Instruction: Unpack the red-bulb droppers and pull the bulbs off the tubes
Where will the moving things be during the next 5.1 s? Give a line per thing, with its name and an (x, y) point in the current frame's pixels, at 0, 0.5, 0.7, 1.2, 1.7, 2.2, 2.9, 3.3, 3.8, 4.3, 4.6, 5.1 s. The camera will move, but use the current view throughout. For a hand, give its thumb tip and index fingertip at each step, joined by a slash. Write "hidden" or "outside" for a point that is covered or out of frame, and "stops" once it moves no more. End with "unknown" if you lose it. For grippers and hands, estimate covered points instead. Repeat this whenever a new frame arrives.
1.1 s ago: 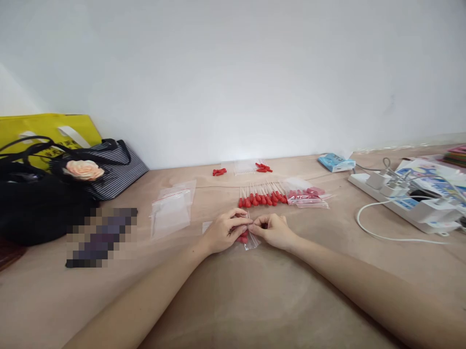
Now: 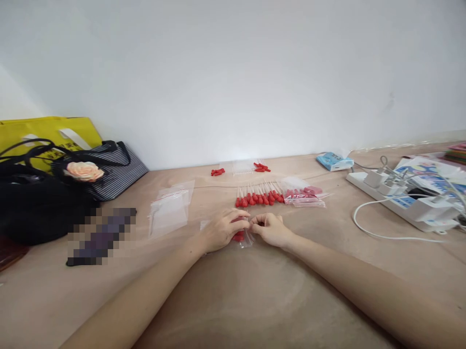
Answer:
bunch of red-bulb droppers: hidden hidden hidden hidden (229, 237) (228, 239) (230, 236) (237, 234) (241, 235) (262, 216) (269, 194) (245, 194)
left hand: (243, 228)/(248, 231) (242, 228)/(244, 235) (242, 227)/(244, 234) (240, 228)/(243, 236) (228, 238)/(233, 220) (225, 238)/(229, 225) (226, 238)/(230, 226) (226, 239)/(230, 226) (226, 238)/(232, 226) (225, 240)/(230, 226) (222, 219)/(223, 212) (246, 214)/(240, 192)
right hand: (250, 227)/(250, 234) (253, 231)/(250, 230) (253, 233)/(246, 231) (246, 230)/(250, 237) (253, 234)/(249, 239) (239, 245)/(232, 231) (238, 248)/(239, 236) (244, 244)/(241, 235) (249, 243)/(245, 235) (270, 218)/(266, 212) (280, 189)/(279, 187) (243, 196)/(241, 190)

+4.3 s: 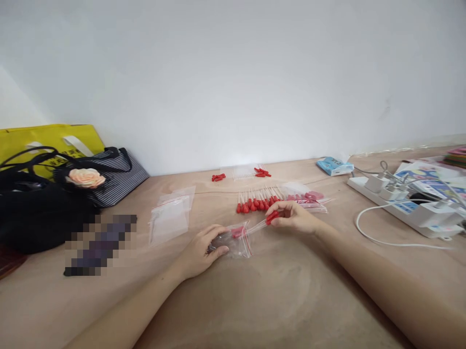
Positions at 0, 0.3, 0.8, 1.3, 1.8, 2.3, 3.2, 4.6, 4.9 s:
clear zip bag: (229, 242) (232, 247) (232, 247) (232, 247) (232, 247) (232, 247) (237, 262) (248, 241) (252, 239)
bunch of red-bulb droppers: (264, 222) (272, 200) (247, 199) (245, 203) (242, 203) (241, 205) stops
red-bulb dropper: hidden hidden hidden hidden hidden (233, 200) (223, 199) hidden hidden
bunch of red-bulb droppers: (232, 235) (234, 235) (234, 235) (234, 235) (234, 235) (234, 235) (238, 248) (252, 244) (251, 243)
left hand: (228, 247)/(232, 233) (224, 225)/(225, 218) (248, 219)/(241, 197) (246, 214)/(244, 199) (243, 209)/(243, 203) (235, 205)/(235, 203) (224, 216)/(218, 216) (228, 235)/(227, 237) (241, 250)/(245, 244)
right hand: (272, 224)/(269, 218) (282, 195)/(281, 192) (245, 201)/(242, 195) (244, 202)/(245, 202) (245, 205)/(244, 206) (244, 208)/(244, 208) (261, 226)/(266, 230) (261, 240)/(253, 230) (265, 243)/(254, 231)

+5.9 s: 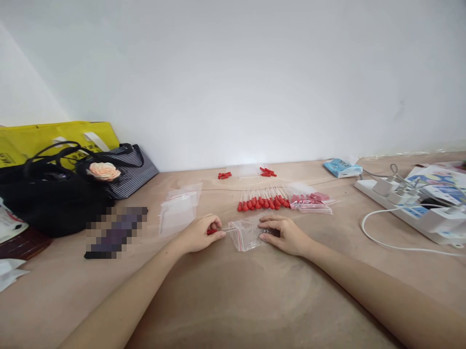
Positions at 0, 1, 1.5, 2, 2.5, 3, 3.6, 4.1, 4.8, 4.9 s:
clear zip bag: (250, 234) (250, 232) (250, 232) (250, 233) (251, 233) (247, 252) (207, 205) (178, 212) stops
clear zip bag: (309, 197) (309, 197) (309, 197) (309, 197) (309, 197) (309, 197) (307, 197) (306, 197) (242, 252) (238, 248)
bunch of red-bulb droppers: (220, 231) (236, 201) (235, 203) (230, 204) (233, 204) stops
left hand: (223, 234)/(219, 232) (240, 200)/(234, 201) (238, 202)/(231, 208) (236, 200)/(229, 209) (241, 215)/(240, 212) (240, 245)/(239, 233) (197, 218)/(195, 208) (170, 218)/(163, 206) (228, 238)/(232, 227) (237, 253)/(243, 231)
right hand: (262, 238)/(257, 228) (262, 238)/(257, 227) (263, 239)/(257, 227) (263, 239)/(257, 227) (263, 240)/(257, 227) (262, 257)/(250, 242) (290, 199)/(289, 197) (321, 194)/(317, 197) (252, 228)/(257, 230) (254, 232)/(255, 224)

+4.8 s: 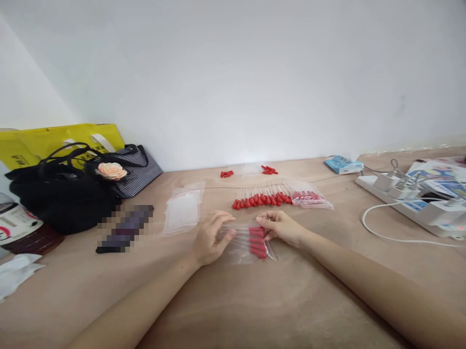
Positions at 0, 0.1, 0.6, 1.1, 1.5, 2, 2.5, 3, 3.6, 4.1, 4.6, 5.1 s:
clear zip bag: (245, 244) (242, 241) (246, 240) (247, 246) (240, 257) (243, 263) (244, 263) (242, 263) (243, 256) (243, 254) (252, 240) (255, 227)
bunch of red-bulb droppers: hidden hidden hidden hidden hidden hidden hidden hidden hidden hidden (246, 245) (251, 233)
left hand: (232, 232)/(235, 221) (241, 246)/(246, 225) (253, 233)/(258, 225) (260, 229)/(270, 228) (257, 226)/(256, 229) (258, 229)/(259, 231) (258, 227)/(260, 234) (258, 227)/(258, 232) (254, 222)/(255, 228) (250, 221)/(249, 225) (227, 224)/(225, 229) (244, 236)/(245, 228)
right hand: (255, 222)/(259, 225) (257, 226)/(258, 219) (265, 236)/(262, 218) (268, 237)/(263, 212) (267, 238)/(263, 213) (263, 235)/(260, 218) (259, 231)/(262, 234) (260, 234)/(262, 238) (261, 224)/(261, 231) (266, 213)/(267, 219) (260, 251)/(257, 233) (265, 237)/(256, 225)

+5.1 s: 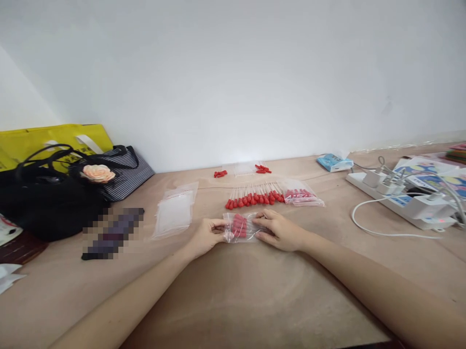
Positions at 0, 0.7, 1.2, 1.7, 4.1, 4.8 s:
bunch of red-bulb droppers: (243, 234) (246, 233) (240, 232) (216, 230) hidden (228, 200)
left hand: (236, 237)/(238, 229) (236, 239)/(236, 229) (232, 237)/(233, 232) (210, 233)/(211, 223) unknown

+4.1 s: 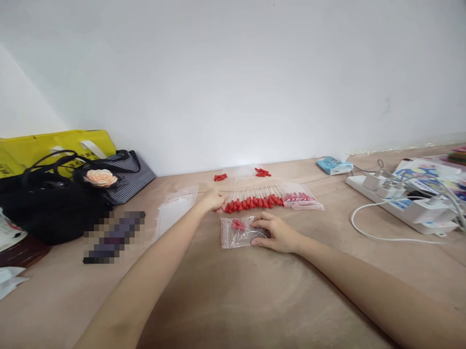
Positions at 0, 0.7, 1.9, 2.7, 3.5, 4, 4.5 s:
clear zip bag: (243, 232) (243, 233) (241, 237) (242, 235) (240, 240) (239, 253) (214, 240)
bunch of red-bulb droppers: (245, 227) (241, 230) (217, 241) (223, 205) stops
right hand: (253, 247)/(248, 228) (255, 240)/(247, 232) (255, 241)/(247, 231) (255, 241)/(247, 231) (254, 249)/(246, 230) (254, 257)/(241, 235) (277, 202)/(275, 199)

